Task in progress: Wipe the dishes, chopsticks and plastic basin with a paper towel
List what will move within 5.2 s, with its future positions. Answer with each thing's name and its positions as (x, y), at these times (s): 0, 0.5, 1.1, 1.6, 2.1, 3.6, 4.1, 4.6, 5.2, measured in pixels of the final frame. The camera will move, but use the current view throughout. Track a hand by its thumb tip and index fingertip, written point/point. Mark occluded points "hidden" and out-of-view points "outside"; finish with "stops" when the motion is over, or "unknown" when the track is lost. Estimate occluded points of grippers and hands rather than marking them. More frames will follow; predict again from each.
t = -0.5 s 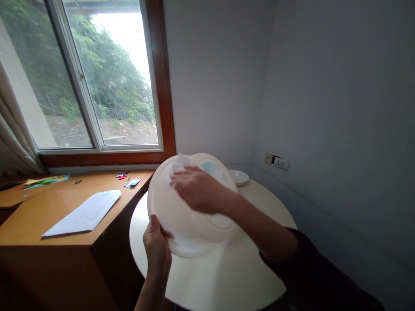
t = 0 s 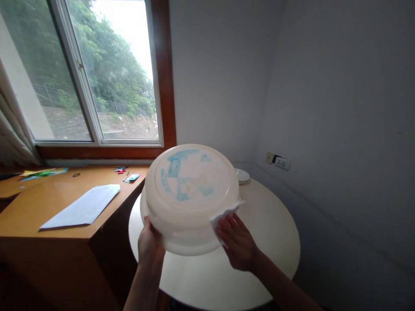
white plastic basin: (190, 198) (192, 204) (177, 201) (160, 194) (160, 150) (177, 167) stops
white paper towel: (224, 217) (220, 159) (206, 188) (184, 193) (225, 202) (227, 206) stops
left hand: (148, 218)/(153, 208) (152, 218)/(159, 209) (136, 220)/(142, 211) (118, 207)/(125, 199) (151, 151)/(142, 159) (181, 177)/(176, 178) (182, 171)/(183, 162) (203, 198)/(200, 201) (203, 201)/(199, 205)
right hand: (225, 241)/(215, 229) (206, 162)/(198, 158) (210, 195)/(198, 182) (187, 183)/(174, 193) (222, 193)/(223, 196) (225, 197)/(225, 200) unknown

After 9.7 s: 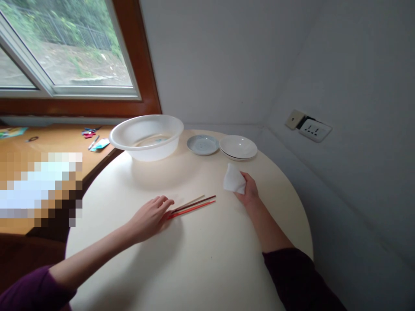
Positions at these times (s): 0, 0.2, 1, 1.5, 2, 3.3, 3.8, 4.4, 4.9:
white paper towel: (233, 180) (234, 180) (234, 180) (233, 179) (233, 179) (232, 179) (233, 180) (172, 172) (175, 170)
blue-grey plate: (203, 144) (203, 144) (203, 144) (203, 144) (203, 144) (196, 157) (186, 179) stops
left hand: (170, 211)/(173, 207) (159, 191)/(163, 190) (164, 216)/(167, 207) (165, 222)/(174, 215) (166, 200)/(172, 189) (191, 165)/(185, 167) (169, 187)/(172, 183) (168, 182)/(165, 171) (170, 185)/(171, 175)
right hand: (237, 171)/(239, 173) (237, 172)/(239, 173) (238, 172)/(240, 174) (238, 172)/(239, 173) (238, 171)/(239, 173) (235, 171)/(235, 171) (236, 172)/(237, 173) (177, 175)/(175, 176) (170, 188)/(167, 178)

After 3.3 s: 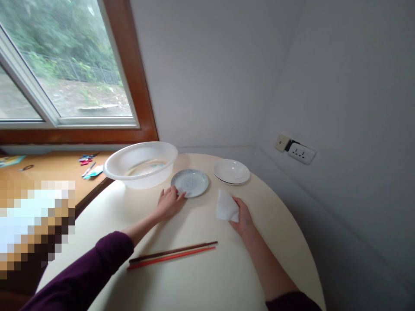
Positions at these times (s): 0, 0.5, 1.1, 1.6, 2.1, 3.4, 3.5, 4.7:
white paper towel: (227, 206) (227, 209) (164, 203) (167, 199) (175, 196) (170, 230) (167, 230) (182, 220)
blue-grey plate: (190, 183) (177, 209) (175, 210) (177, 208) (174, 211) (178, 217) stops
left hand: (185, 192)/(179, 194) (160, 218)/(164, 214) (160, 213)/(158, 199) (162, 215)/(163, 204) (158, 216)/(163, 205) (156, 212)/(162, 208) (156, 212)/(162, 209) (154, 211)/(160, 212)
right hand: (230, 197)/(229, 198) (230, 199)/(231, 200) (168, 206)/(167, 207) (161, 220)/(159, 208) (165, 214)/(167, 200) (172, 235)/(173, 228) (168, 235)/(169, 228) (165, 240)/(174, 246)

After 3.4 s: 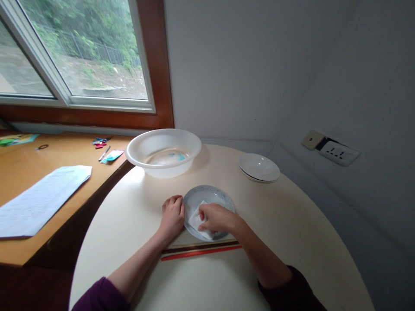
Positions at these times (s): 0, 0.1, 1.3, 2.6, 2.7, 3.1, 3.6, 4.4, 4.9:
white paper towel: (198, 224) (196, 223) (212, 215) (206, 196) (209, 186) (187, 195) (184, 193) (210, 184) (199, 178)
blue-grey plate: (209, 212) (209, 212) (207, 211) (206, 212) (207, 213) (207, 214) (204, 213) (195, 203) (201, 214)
left hand: (182, 204)/(186, 200) (182, 203)/(186, 200) (180, 203)/(184, 204) (181, 201)/(184, 205) (182, 200)/(184, 205) (181, 203)/(184, 206) (181, 197)/(184, 201) (171, 193)/(174, 190) (181, 196)/(184, 196)
right hand: (201, 229)/(201, 222) (198, 229)/(197, 221) (198, 235)/(205, 241) (213, 202)/(208, 200) (212, 192)/(209, 190) (187, 206)/(188, 200) (186, 192)/(184, 191) (212, 180)/(208, 182) (206, 176)/(206, 182)

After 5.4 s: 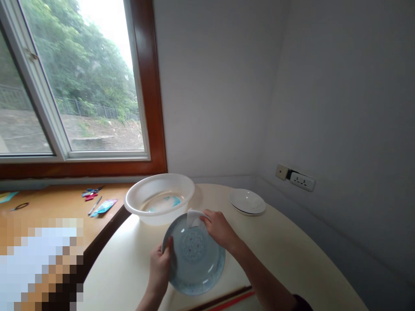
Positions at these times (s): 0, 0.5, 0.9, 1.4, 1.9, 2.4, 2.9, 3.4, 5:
white paper towel: (194, 219) (207, 216) (193, 226) (206, 224) (208, 228) (203, 249) (208, 241) (213, 236) (190, 206)
blue-grey plate: (194, 254) (200, 249) (201, 262) (195, 256) (191, 249) (181, 239) (186, 234) (183, 240) (183, 254)
left hand: (173, 237)/(177, 246) (181, 239)/(184, 240) (182, 241)/(187, 247) (178, 240)/(177, 248) (175, 241)/(176, 244) (163, 243)/(164, 239) (167, 238)/(169, 236) (168, 248)/(173, 246) (187, 249)/(188, 257)
right hand: (202, 216)/(201, 224) (215, 217)/(213, 226) (202, 224)/(203, 231) (214, 228)/(212, 235) (217, 239)/(210, 216) (203, 249)/(201, 255) (202, 243)/(204, 250) (207, 243)/(203, 261) (197, 211)/(188, 200)

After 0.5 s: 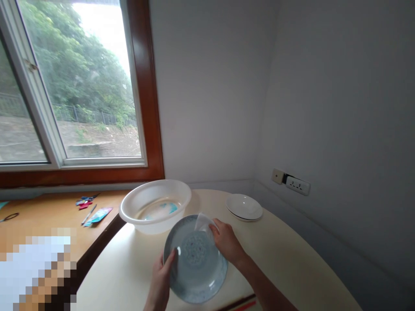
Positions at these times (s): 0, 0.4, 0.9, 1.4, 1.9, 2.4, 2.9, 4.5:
white paper towel: (203, 223) (188, 234) (202, 231) (204, 236) (198, 258) (204, 249) (209, 244) (185, 213)
blue-grey plate: (195, 258) (196, 272) (191, 266) (187, 259) (177, 248) (181, 242) (179, 249) (178, 265)
left hand: (175, 249)/(179, 249) (177, 251)/(182, 256) (173, 249)/(172, 258) (170, 250)/(171, 253) (157, 253)/(158, 249) (162, 247)/(164, 245) (163, 258)/(168, 256) (183, 259)/(183, 267)
right hand: (211, 224)/(209, 233) (198, 232)/(198, 239) (210, 236)/(208, 243) (213, 247)/(206, 223) (199, 259)/(197, 265) (198, 251)/(199, 260) (202, 252)/(198, 272) (191, 218)/(183, 207)

